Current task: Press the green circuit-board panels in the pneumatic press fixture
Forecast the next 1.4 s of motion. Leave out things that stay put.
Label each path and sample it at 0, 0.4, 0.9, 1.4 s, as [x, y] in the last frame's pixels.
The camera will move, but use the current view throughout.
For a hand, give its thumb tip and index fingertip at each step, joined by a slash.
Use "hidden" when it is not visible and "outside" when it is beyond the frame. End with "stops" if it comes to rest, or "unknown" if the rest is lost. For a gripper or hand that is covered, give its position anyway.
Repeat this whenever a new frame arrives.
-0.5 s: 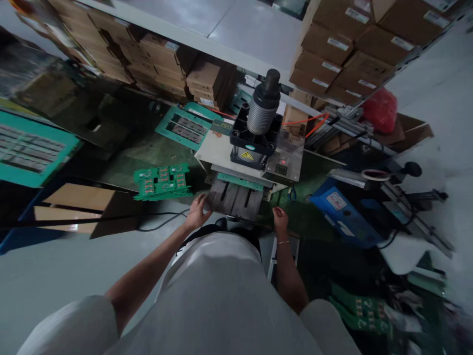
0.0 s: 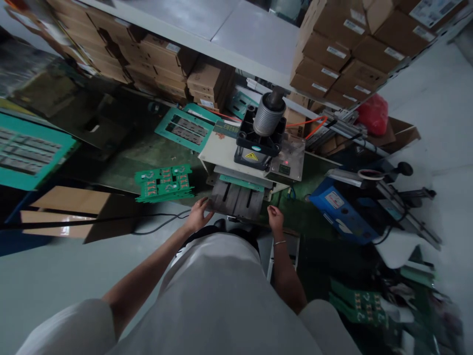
green sliding press fixture plate: [242, 182] [242, 182] [242, 182] [235, 201]
left hand: [213, 211]/[212, 203] [215, 211]/[215, 204] [218, 213]/[218, 205] [222, 214]/[221, 207]
right hand: [268, 205]/[267, 207] [265, 203]/[265, 205] [265, 204]/[264, 205] [238, 210]/[242, 193]

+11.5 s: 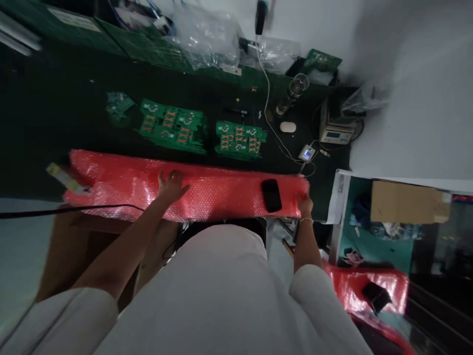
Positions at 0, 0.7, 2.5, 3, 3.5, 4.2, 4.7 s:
black smartphone: [271, 194] [277, 193] [281, 197] [281, 197] [281, 197] [281, 197] hidden
small yellow and white box: [67, 178] [67, 178] hidden [44, 180] [34, 184] [60, 181] [60, 181]
left hand: [191, 181]/[186, 173] [179, 185]/[162, 174] unknown

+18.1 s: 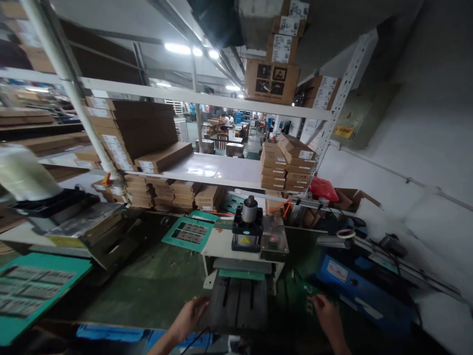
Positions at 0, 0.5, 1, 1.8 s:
green sliding press fixture plate: [241, 274] [241, 274] [245, 306] [246, 300]
green circuit-board panel: [305, 299] [311, 295] [323, 305] [320, 293]
left hand: [210, 304]/[212, 306] [228, 314]/[231, 306] [238, 325]/[242, 300] [242, 321]/[251, 292]
right hand: [312, 294]/[309, 299] [311, 295]/[316, 305] [330, 296]/[329, 306] [326, 295]/[337, 306]

